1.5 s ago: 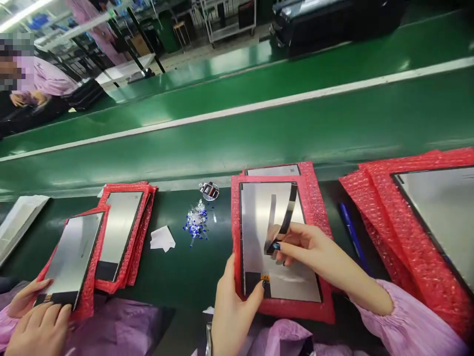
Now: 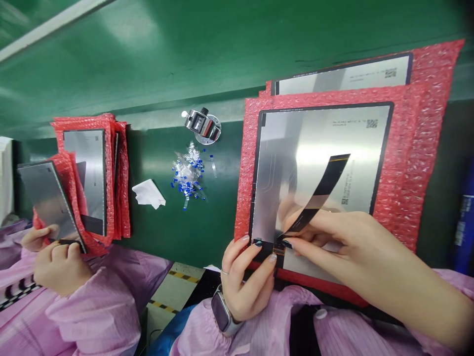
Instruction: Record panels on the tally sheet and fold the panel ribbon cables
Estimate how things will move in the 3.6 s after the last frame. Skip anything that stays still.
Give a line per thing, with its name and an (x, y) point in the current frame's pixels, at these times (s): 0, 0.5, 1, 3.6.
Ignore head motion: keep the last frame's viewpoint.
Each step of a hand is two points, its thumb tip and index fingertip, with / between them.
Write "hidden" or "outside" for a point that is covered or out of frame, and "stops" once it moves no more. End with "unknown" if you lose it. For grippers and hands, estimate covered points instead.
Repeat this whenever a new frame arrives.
black ribbon cable: (318, 198) (318, 198) (316, 195) (296, 191)

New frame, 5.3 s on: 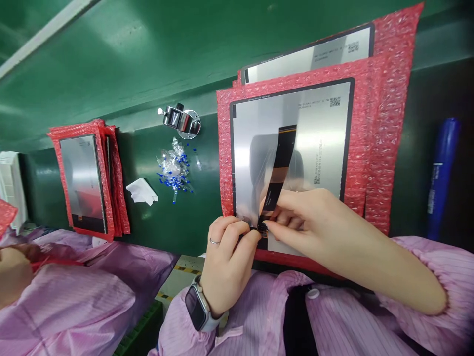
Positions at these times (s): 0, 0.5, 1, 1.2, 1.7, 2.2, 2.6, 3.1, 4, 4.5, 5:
left hand: (251, 238)/(259, 234) (252, 237)/(262, 233) (245, 240)/(246, 235) (246, 239)/(254, 238) (247, 239)/(257, 237) (250, 240)/(259, 238) (252, 239)/(262, 236) (253, 238)/(261, 235) (253, 239)/(264, 231) (254, 240)/(263, 237) (254, 238)/(262, 237)

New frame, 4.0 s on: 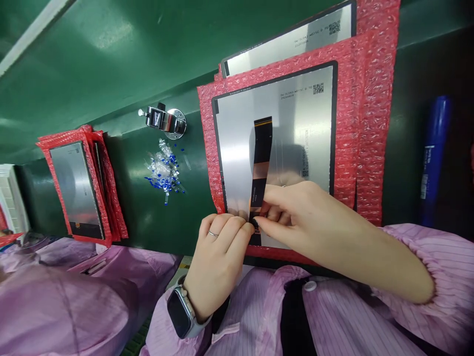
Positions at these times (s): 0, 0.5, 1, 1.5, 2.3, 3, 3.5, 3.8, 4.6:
left hand: (246, 236)/(256, 228) (247, 238)/(255, 233) (247, 235)/(255, 234) (250, 234)/(256, 235) (248, 235)/(256, 230) (244, 238)/(251, 236) stops

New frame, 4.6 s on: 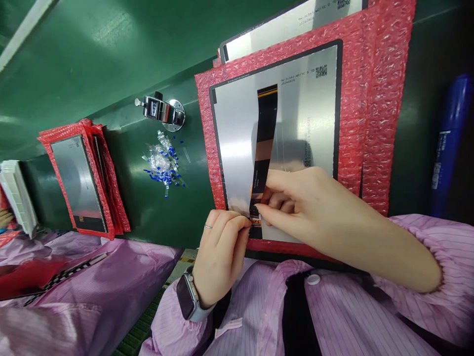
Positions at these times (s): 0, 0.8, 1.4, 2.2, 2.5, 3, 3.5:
right hand: (264, 201)/(259, 208) (263, 202)/(276, 209) (263, 201)/(275, 208) (262, 201)/(262, 209) (265, 202)/(259, 208) (265, 201)/(263, 210) (267, 201)/(263, 209)

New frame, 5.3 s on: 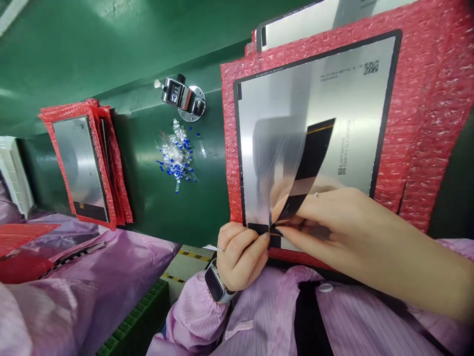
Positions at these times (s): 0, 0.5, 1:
black ribbon cable: (305, 178) (332, 166) (378, 146)

